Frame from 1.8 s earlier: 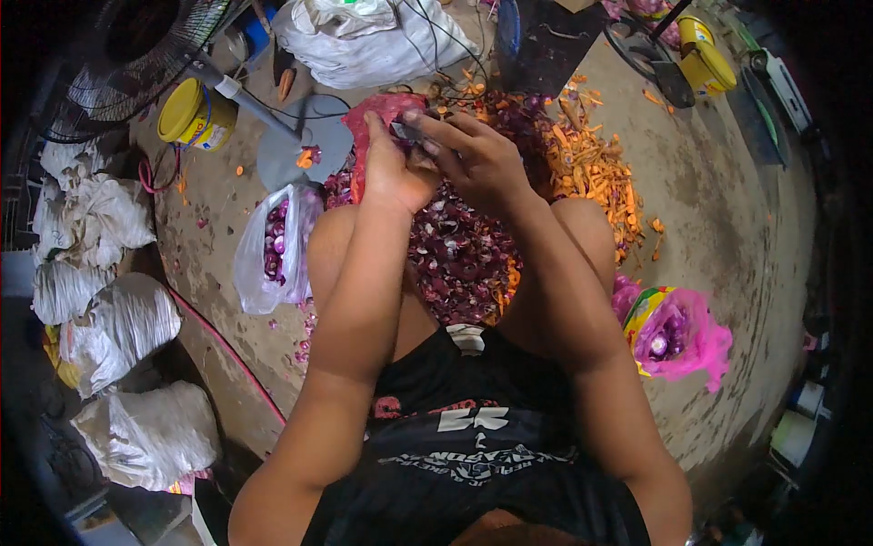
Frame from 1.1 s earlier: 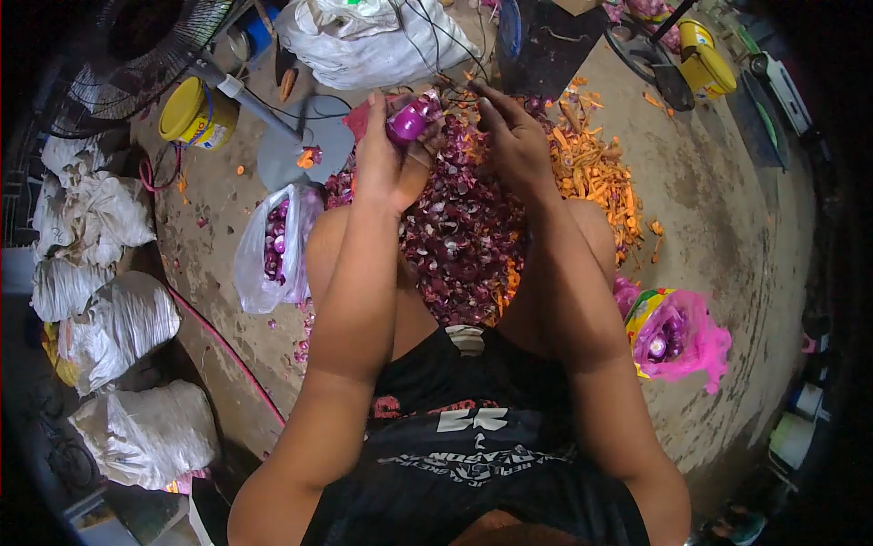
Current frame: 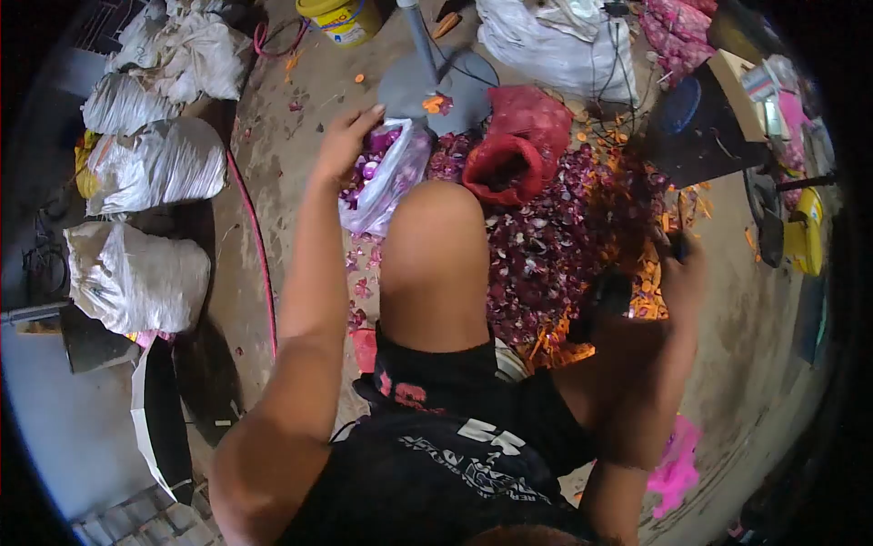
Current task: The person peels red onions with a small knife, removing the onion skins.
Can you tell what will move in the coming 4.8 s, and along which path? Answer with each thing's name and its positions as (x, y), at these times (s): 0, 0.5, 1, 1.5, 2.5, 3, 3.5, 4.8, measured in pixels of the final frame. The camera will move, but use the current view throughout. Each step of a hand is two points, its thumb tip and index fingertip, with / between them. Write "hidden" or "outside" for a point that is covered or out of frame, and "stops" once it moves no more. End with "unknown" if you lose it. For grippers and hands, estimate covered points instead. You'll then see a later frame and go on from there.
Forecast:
red onion: hidden hidden hidden hidden (642, 206) (634, 208) (618, 185) (602, 174)
small knife with blue handle: (679, 235) (650, 244) (639, 224) (648, 234) (658, 232) (658, 223) (649, 203) (632, 188)
left hand: (377, 105)/(383, 117) (374, 197)/(349, 183) (505, 184)/(509, 180) (491, 194)/(489, 184) (628, 173)/(620, 168) (608, 194)/(610, 179) (617, 146)/(631, 181) (598, 131)/(621, 164)
right hand: (660, 235)/(664, 237) (638, 240)/(648, 250) (636, 226)/(640, 220) (654, 244)/(648, 226) (626, 223)/(624, 204) (625, 234)/(655, 195) (650, 222)/(657, 188) (635, 205)/(633, 172)

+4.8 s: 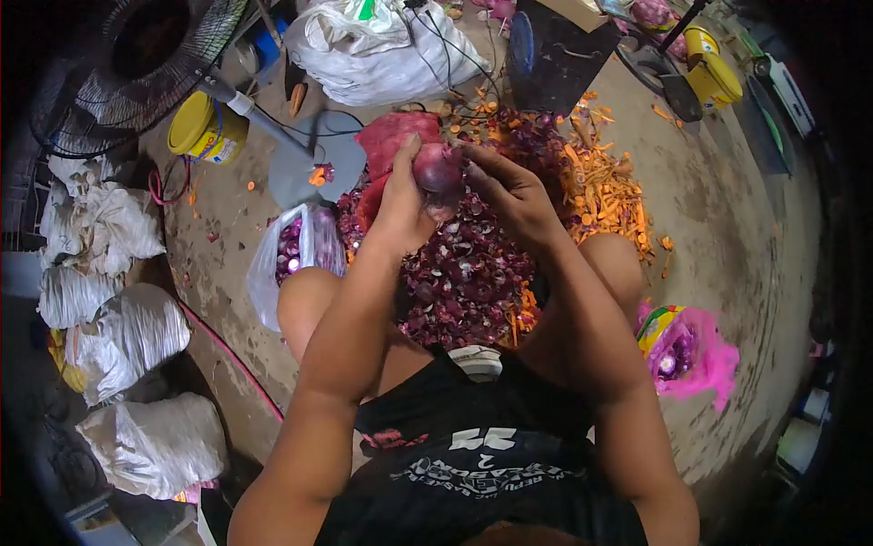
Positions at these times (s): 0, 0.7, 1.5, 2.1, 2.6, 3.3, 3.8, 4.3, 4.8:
red onion: (436, 169) (463, 189) (464, 177) (459, 177) (476, 206) (448, 165) (459, 164) (459, 177) (469, 181)
small knife with blue handle: (464, 164) hidden hidden (484, 179) (484, 174) (483, 167) (473, 177) (487, 173) (497, 173)
left hand: (409, 138)/(450, 148) (447, 151)/(468, 154) (444, 145)/(471, 157) (442, 141)/(471, 162) (466, 181)/(484, 179) (459, 187)/(450, 139) (466, 189)/(457, 144) (449, 184)/(454, 149) (453, 190)/(466, 156)
right hand: (473, 177)/(458, 149) (516, 177)/(510, 144) (508, 167)/(496, 141) (491, 189)/(478, 160) (507, 157)/(490, 141) (498, 183)/(488, 155) (483, 186)/(479, 141) (495, 188)/(480, 159) (510, 169)/(492, 157)

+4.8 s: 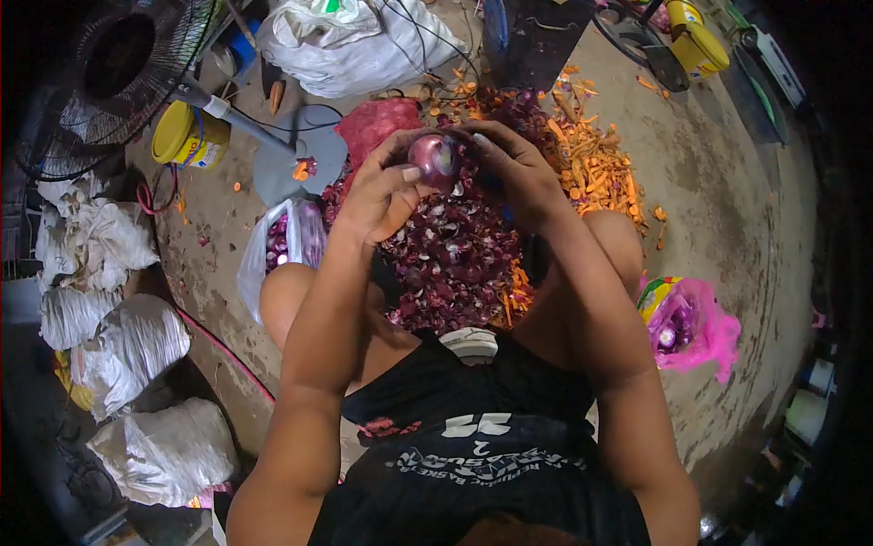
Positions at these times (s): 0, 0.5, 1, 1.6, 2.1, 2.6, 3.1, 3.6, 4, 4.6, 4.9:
red onion: (434, 158) (424, 154) (415, 145) (417, 154) (416, 162) (413, 165) (423, 173) (409, 155) (408, 154) (402, 150) (393, 144)
small knife with blue handle: (462, 147) (456, 153) (440, 150) (457, 143) (440, 150) (440, 162) (442, 158) (444, 153) (434, 146) (448, 149) (457, 147)
left hand: (416, 169)/(430, 133) (417, 174)/(422, 124) (427, 169)/(420, 122) (423, 180)/(423, 139) (423, 186)/(423, 141) (419, 191)/(422, 145) (425, 204)/(425, 151) (419, 186)/(400, 135) (418, 180)/(398, 137) (413, 178)/(396, 135) (403, 173)/(391, 133)
right hand: (475, 142)/(457, 131) (472, 150)/(460, 135) (455, 162)/(441, 138) (465, 156)/(455, 130) (456, 161)/(440, 139) (455, 166)/(438, 143) (461, 153)/(444, 135) (447, 168)/(434, 141) (451, 163)/(435, 138) (445, 166)/(438, 134) (454, 161)/(448, 122)

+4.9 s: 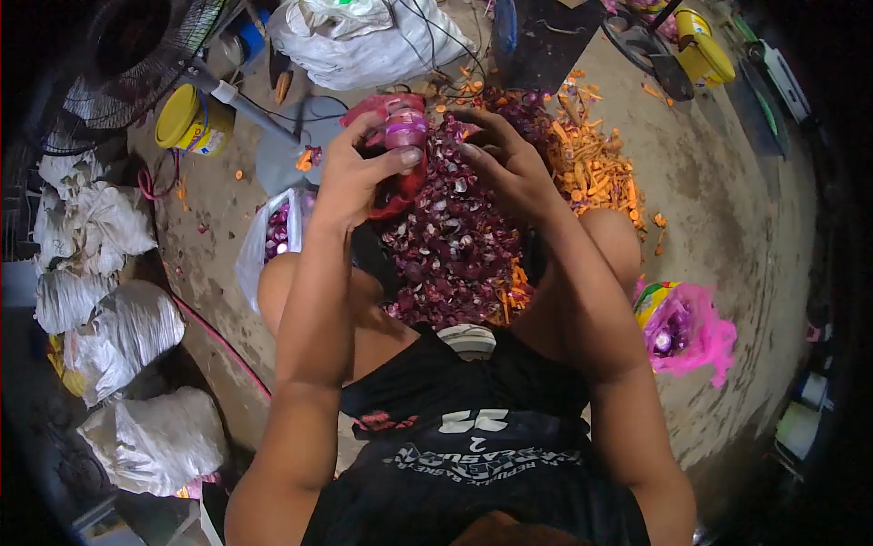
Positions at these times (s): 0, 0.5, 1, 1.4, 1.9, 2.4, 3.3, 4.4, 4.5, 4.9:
red onion: (405, 131) (420, 138) (418, 146) (426, 153) (413, 151) (424, 159) (432, 153) (419, 140) (421, 139) (412, 144)
small knife with blue handle: (468, 138) (445, 137) (450, 144) (444, 131) (444, 150) (473, 126) (487, 128) (455, 131) (454, 127) (473, 142)
left hand: (414, 160)/(402, 121) (429, 162)/(421, 130) (425, 172)/(418, 132) (432, 184)/(425, 133) (427, 176)/(405, 124) (438, 190)/(425, 132) (444, 174)/(436, 127) (400, 143)/(415, 120) (404, 154)/(412, 119) (420, 157)/(409, 119)
right hand: (465, 150)/(460, 113) (464, 148)/(447, 125) (466, 152)/(450, 126) (473, 151)/(450, 124) (460, 153)/(449, 122) (471, 125)/(460, 107) (471, 123)/(471, 119) (459, 141)/(445, 113) (458, 136)/(448, 111) (455, 157)/(460, 126)

